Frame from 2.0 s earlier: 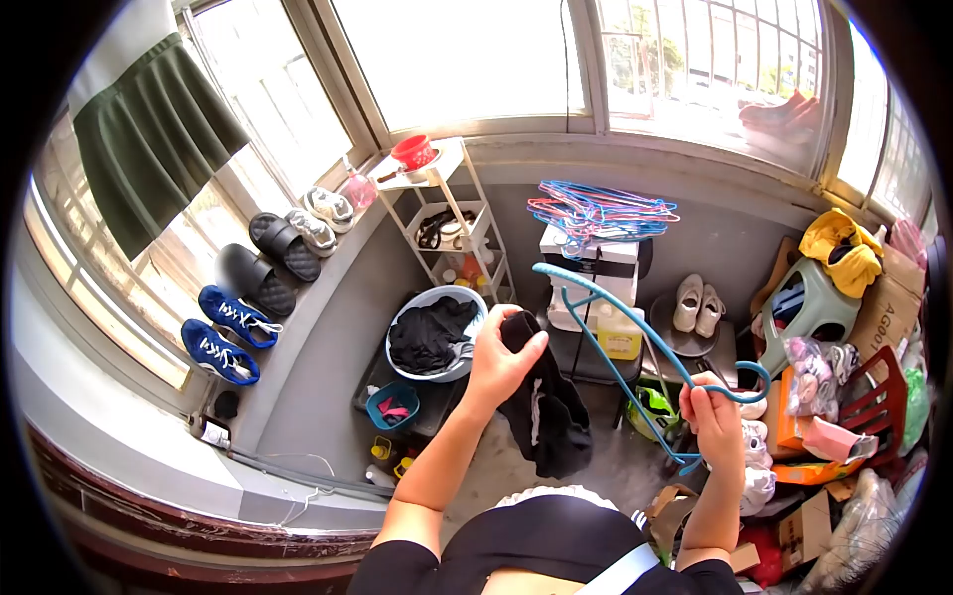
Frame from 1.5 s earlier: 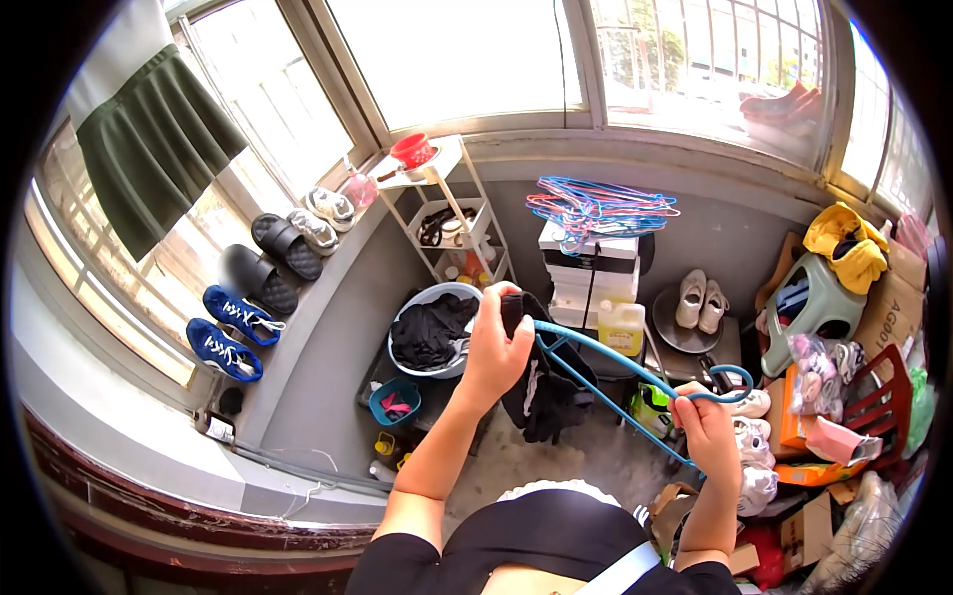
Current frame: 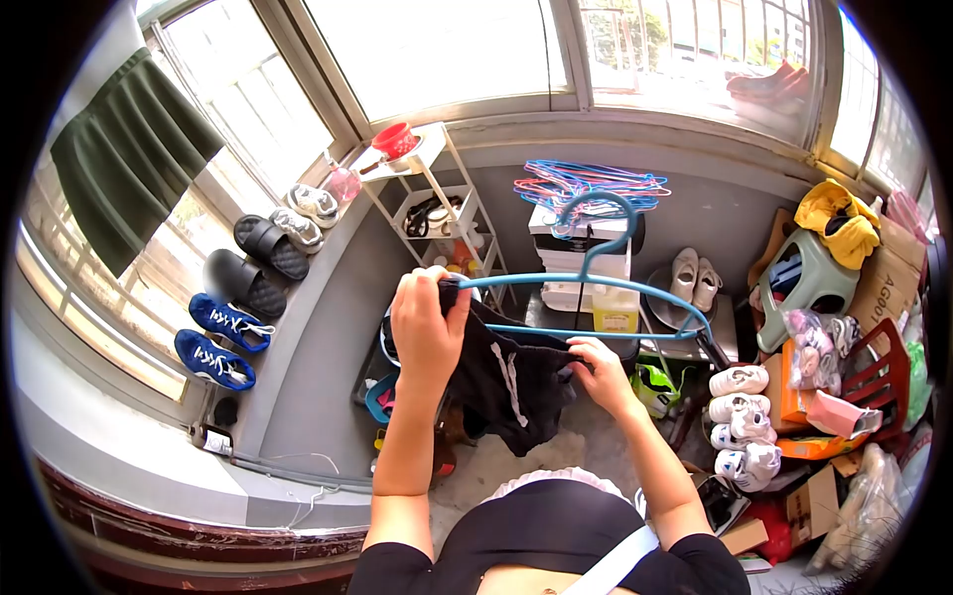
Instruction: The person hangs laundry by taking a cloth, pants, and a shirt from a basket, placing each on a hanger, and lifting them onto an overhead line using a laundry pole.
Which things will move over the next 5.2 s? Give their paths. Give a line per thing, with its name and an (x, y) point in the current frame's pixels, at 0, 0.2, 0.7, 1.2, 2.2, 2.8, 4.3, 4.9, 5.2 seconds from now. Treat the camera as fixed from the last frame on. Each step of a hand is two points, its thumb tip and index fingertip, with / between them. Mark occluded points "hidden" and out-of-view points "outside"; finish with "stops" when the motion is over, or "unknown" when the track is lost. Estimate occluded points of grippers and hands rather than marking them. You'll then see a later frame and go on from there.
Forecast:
black drawstring pants: (506, 379) (515, 383) (514, 384) (500, 387) (497, 371) (532, 371) (434, 382) (458, 369) (482, 314)
blue plastic hanger: (581, 290) (540, 283) (512, 302) (491, 319) (509, 323) (534, 288) (425, 329) (417, 336) (449, 304)
left hand: (470, 283)/(443, 280) (447, 294)/(425, 291) (406, 319)/(395, 318) (388, 329)/(375, 322) (409, 306)/(403, 303) (462, 308)/(451, 288) (416, 334)/(407, 332) (415, 338)/(400, 349) (445, 306)/(431, 322)
right hand: (572, 367)/(572, 353) (601, 361)/(604, 347) (644, 358)/(646, 351) (649, 360)/(649, 352) (576, 324)/(550, 314) (593, 287)/(582, 277) (503, 331)/(505, 321) (550, 304)/(546, 304) (571, 272)/(569, 275)

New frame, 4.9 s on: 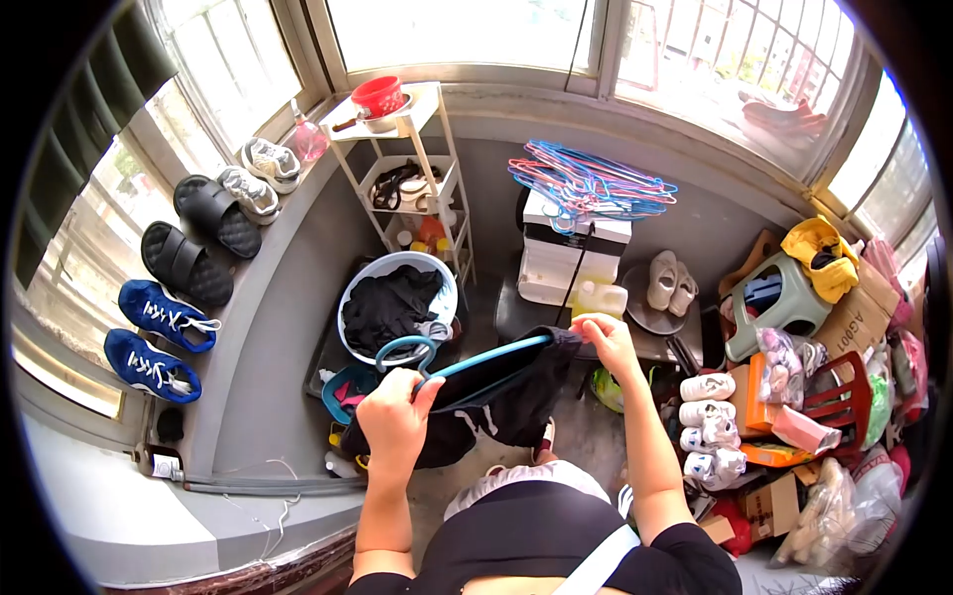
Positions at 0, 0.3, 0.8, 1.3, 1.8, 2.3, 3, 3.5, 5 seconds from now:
black drawstring pants: (484, 405) (520, 341) (537, 281) (527, 294) (489, 367) (471, 430) (576, 436) (656, 376) (858, 275)
blue plastic hanger: (444, 372) (477, 324) (506, 278) (494, 290) (440, 353) (456, 398) (632, 371) (743, 324) hidden
black laundry pole: (572, 283) (572, 283) (572, 284) (571, 288) (561, 339) (539, 415) (599, 424) (689, 396) (838, 294)
left hand: (444, 377)/(417, 387) (476, 329)/(453, 347) (500, 280)/(488, 303) (487, 291)/(476, 312) (431, 357)/(411, 382) (451, 414)/(435, 416) (617, 388)/(605, 384) (689, 416)/(710, 395) (870, 325)/(867, 334)
right hand: (582, 324)/(573, 322) (586, 279)/(580, 281) (571, 250)/(587, 244) (578, 266)/(574, 266) (568, 325)/(564, 323) (542, 415)/(543, 408) (610, 406)/(612, 397) (721, 362)/(719, 353) (705, 439)/(707, 436)

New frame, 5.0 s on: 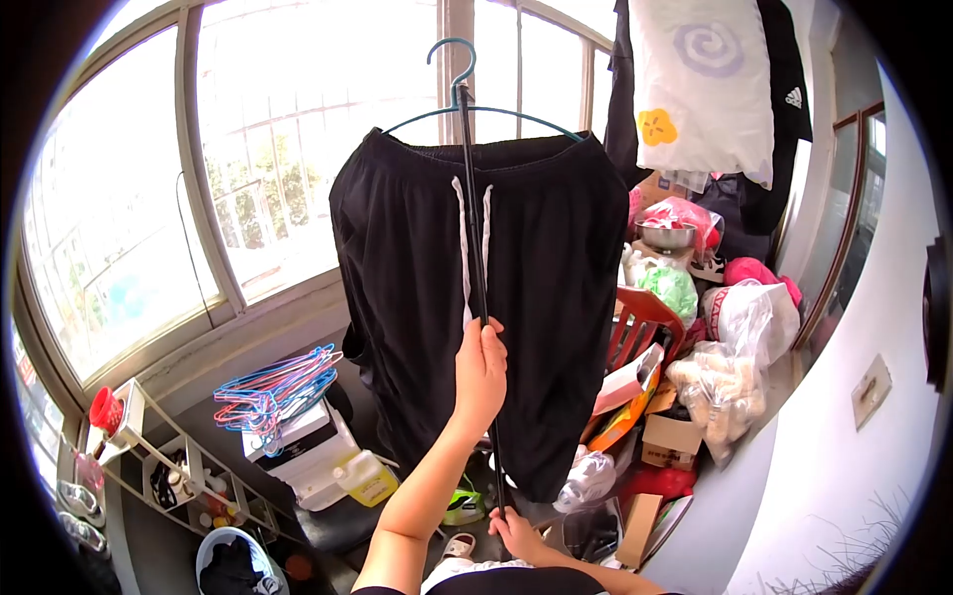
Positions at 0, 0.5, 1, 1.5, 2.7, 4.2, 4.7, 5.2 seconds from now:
black drawstring pants: (476, 283) (518, 209) (547, 147) (558, 117) (552, 52) (571, 61) (565, 88) (565, 88)
blue plastic hanger: (465, 107) (516, 39) outside outside outside outside outside outside
black laundry pole: (482, 312) (527, 250) (554, 195) (562, 168) (548, 99) (554, 88) (564, 106) (584, 130)
left hand: (492, 327)/(503, 333) (510, 333)/(504, 294) (513, 390)/(522, 372) (533, 377)/(532, 374) (537, 255)/(537, 255) (566, 221)/(567, 218) (563, 249)/(563, 246) (561, 309)/(560, 303)
right hand: (494, 519)/(495, 513) (509, 413)/(509, 423) (518, 310)/(515, 319) (521, 252)/(519, 258) (516, 197)/(522, 202) (544, 167)/(550, 171) (545, 195)/(551, 199) (560, 213)/(556, 218)

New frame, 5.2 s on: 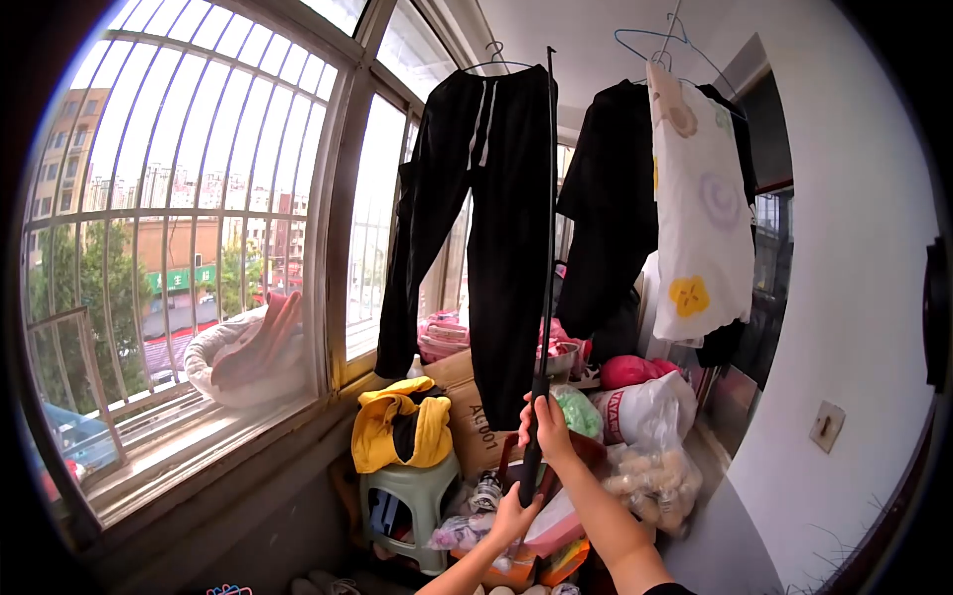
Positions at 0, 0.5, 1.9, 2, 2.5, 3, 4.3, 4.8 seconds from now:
black laundry pole: (546, 283) (548, 315) (560, 421) (553, 439) (450, 539) outside hidden outside
left hand: (542, 497)/(532, 489) (527, 533)/(531, 513) outside outside outside outside unknown
right hand: (539, 397)/(526, 401) (552, 472)/(541, 478) outside outside outside unknown

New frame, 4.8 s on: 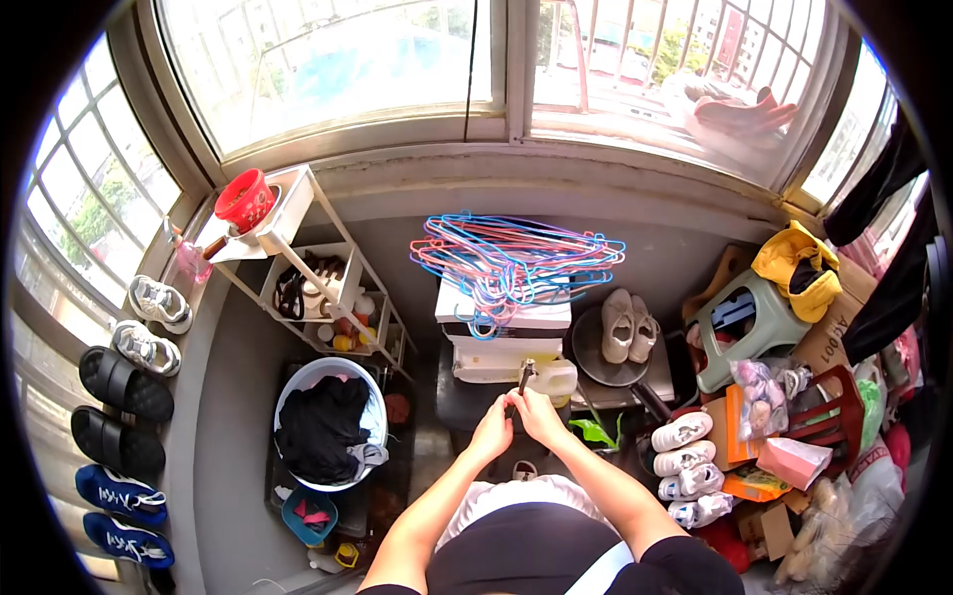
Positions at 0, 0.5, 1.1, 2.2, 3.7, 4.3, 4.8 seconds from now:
black laundry pole: (520, 390) (513, 376) (513, 361) (509, 387) stops
black shirt: (322, 427) (322, 427) (322, 427) (322, 427) (322, 427) (307, 420) (292, 422)
left hand: (510, 420)/(506, 398) (514, 399)/(509, 372) (518, 380)/(510, 357) (472, 372)/(452, 358) (338, 459)/(316, 436) (310, 443)/(309, 440) (255, 403)/(256, 399)
right hand: (512, 394)/(512, 398) (509, 371)/(511, 375) (510, 355)/(511, 358) (496, 365)/(512, 374) (337, 455)/(341, 435) (335, 430)/(334, 419) (312, 401)/(312, 388)

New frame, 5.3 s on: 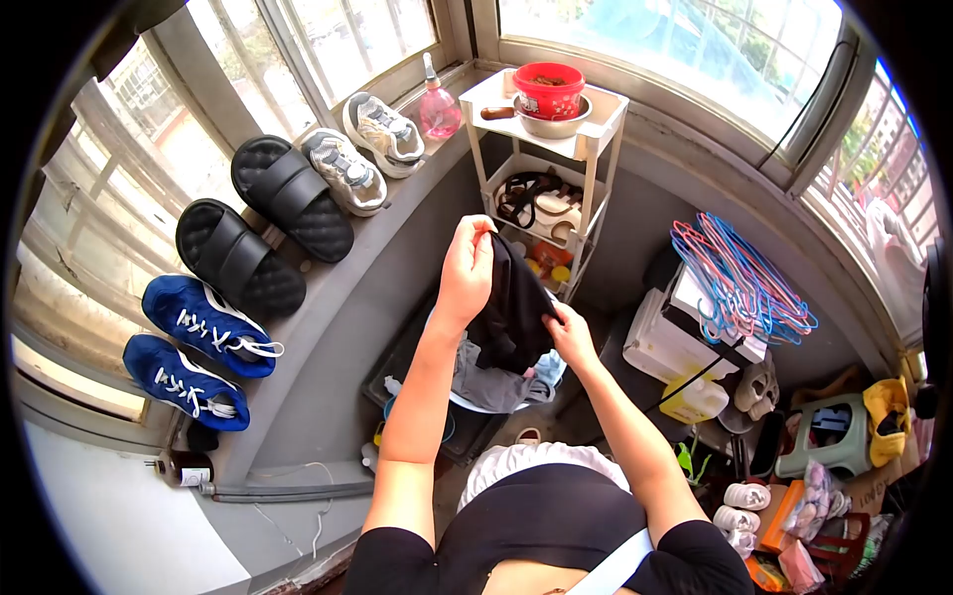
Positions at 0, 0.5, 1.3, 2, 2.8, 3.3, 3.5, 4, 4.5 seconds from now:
black shirt: (511, 305) (529, 324) (545, 339) (566, 347) (618, 372) (616, 378) (636, 378) (695, 384) (719, 384)
left hand: (487, 232)/(495, 227) (462, 286)/(467, 285) (520, 352)/(521, 343) (559, 360)/(556, 338) (617, 365)/(613, 336) (649, 351)/(645, 347) (669, 345)/(667, 347) (732, 340)/(728, 340) (755, 346)/(750, 345)
right hand: (544, 316)/(542, 308) (599, 285)/(593, 281) (576, 307)/(573, 300) (585, 319)/(579, 313) (686, 358)/(682, 347) (639, 374)/(644, 355) (708, 345)/(702, 335) (780, 319)/(784, 305) (784, 311)/(785, 305)

